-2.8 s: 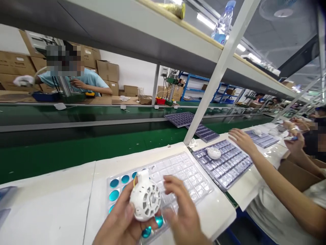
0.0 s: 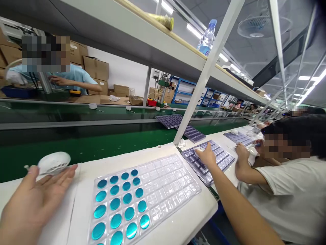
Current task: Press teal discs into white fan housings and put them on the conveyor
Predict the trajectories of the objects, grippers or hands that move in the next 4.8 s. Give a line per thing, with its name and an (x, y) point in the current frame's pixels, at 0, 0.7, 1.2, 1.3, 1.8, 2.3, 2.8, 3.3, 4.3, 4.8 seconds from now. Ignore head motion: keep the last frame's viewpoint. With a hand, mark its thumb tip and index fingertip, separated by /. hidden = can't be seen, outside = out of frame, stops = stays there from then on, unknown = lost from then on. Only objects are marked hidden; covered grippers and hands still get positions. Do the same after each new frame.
white fan housing: (54, 163) (43, 127) stops
white fan housing: (200, 150) (97, 175) (105, 180) (107, 180) (110, 179) (108, 183) (115, 183) (79, 170) outside outside
white fan housing: hidden (201, 151) (201, 151) (201, 151) (201, 151) (201, 151) (201, 151) (202, 147) (99, 183) (107, 186)
teal disc: (134, 172) (134, 172) (136, 173) (130, 186) (122, 190) (113, 205) (112, 193) hidden hidden hidden
teal disc: (137, 181) (137, 181) (137, 181) (137, 181) (137, 181) (137, 181) (137, 181) (137, 181) (137, 181) (122, 188)
left hand: (43, 163)/(57, 169) (92, 171)/(102, 166) (103, 175)/(115, 168) (106, 177)/(115, 168) (110, 182)/(116, 171) (112, 194)/(114, 176) (112, 187)/(113, 177) unknown
right hand: (199, 145)/(207, 141) (137, 166)/(136, 170) (134, 172)/(140, 174) (130, 182)/(136, 181) (124, 191)/(125, 191) (111, 207)/(110, 180) (104, 204)/(108, 178) (200, 145)/(206, 140) (137, 187)/(136, 185) (125, 186)/(130, 184)

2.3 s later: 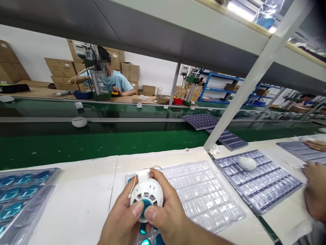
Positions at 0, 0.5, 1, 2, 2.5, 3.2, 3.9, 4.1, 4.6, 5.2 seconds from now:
white fan housing: (147, 195) (153, 193) (118, 171) (49, 127) stops
white fan housing: (248, 163) (248, 163) (245, 157) (133, 182) (143, 191) (144, 212) (154, 214) (128, 172) (15, 144) (15, 144)
white fan housing: hidden hidden hidden hidden hidden (253, 164) (253, 164) (253, 164) (242, 158) (142, 193)
teal disc: (145, 207) (143, 192) hidden hidden hidden hidden hidden hidden hidden hidden
teal disc: (164, 184) (164, 184) (164, 184) (164, 184) (153, 188) (147, 201) (143, 202) (122, 162) (96, 143) hidden
left hand: (145, 196)/(145, 173) (143, 187)/(144, 174) unknown
right hand: (145, 212)/(142, 178) (137, 204)/(140, 175) (241, 152)/(251, 147) (163, 187)/(163, 185) (155, 187)/(159, 186) (147, 203)/(145, 178) (145, 203)/(142, 178) (195, 162)/(200, 148) (229, 155)/(243, 148) (169, 200)/(168, 199)

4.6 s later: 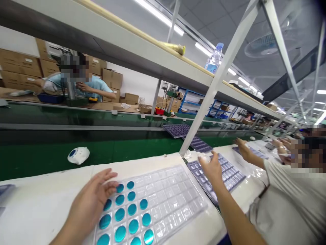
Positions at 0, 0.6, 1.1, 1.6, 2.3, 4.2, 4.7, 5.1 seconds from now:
white fan housing: (205, 160) (120, 193) (121, 188) (122, 189) (124, 196) (47, 132) stops
teal disc: (144, 204) (144, 204) (129, 190) (130, 192) (124, 202) hidden hidden hidden
left hand: (107, 174)/(112, 169) (121, 178)/(127, 185) (121, 178)/(127, 173) unknown
right hand: (197, 158)/(206, 152) (146, 205)/(145, 205) (134, 189)/(134, 188) (134, 190)/(131, 190) (121, 208)/(123, 183) unknown

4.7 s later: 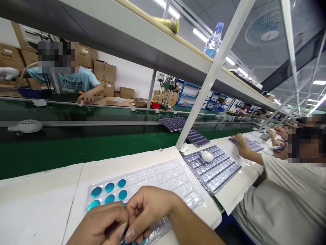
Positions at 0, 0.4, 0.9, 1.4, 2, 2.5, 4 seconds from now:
white fan housing: (207, 157) (207, 157) (167, 170) (97, 194) (100, 201) (96, 206) hidden
white fan housing: hidden hidden hidden hidden hidden (240, 141) (207, 154)
teal disc: (136, 224) (136, 224) (136, 224) (136, 224) (113, 198) (111, 206) hidden
right hand: outside/(136, 237) (209, 148)/(210, 148) (165, 170)/(176, 152) (144, 223)/(142, 220) (119, 199)/(117, 200) (109, 205)/(117, 178) (207, 150)/(215, 148)

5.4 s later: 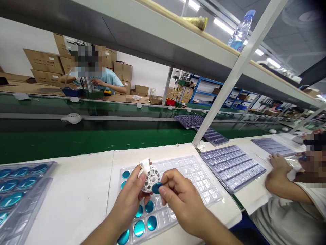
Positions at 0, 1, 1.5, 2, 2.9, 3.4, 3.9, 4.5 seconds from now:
white fan housing: (151, 179) (158, 193) (116, 155) (94, 119) stops
white fan housing: hidden (265, 138) (265, 138) (265, 138) (265, 138) (265, 138) (230, 150) (116, 158)
teal disc: (157, 188) (150, 197) hidden hidden hidden hidden hidden hidden
left hand: (147, 171)/(152, 164) (152, 190)/(152, 179) (114, 157)/(123, 156) (151, 177)/(151, 186) (155, 185)/(154, 182) unknown
right hand: (162, 188)/(163, 189) (151, 198)/(147, 175) (169, 157)/(165, 155) (155, 176)/(155, 177) (152, 183)/(159, 183) (186, 171)/(188, 172) (229, 145)/(235, 144) (147, 163)/(146, 161)

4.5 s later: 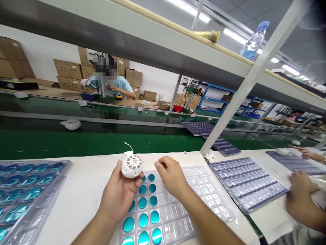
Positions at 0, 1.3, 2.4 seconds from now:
white fan housing: (132, 165) (148, 159) (137, 160)
teal disc: hidden (149, 182) (131, 160)
left hand: (127, 162)/(137, 159) (145, 171)/(145, 163) (132, 163)/(139, 162)
right hand: (154, 169)/(154, 167) (151, 182)/(155, 170) (153, 169)/(153, 169)

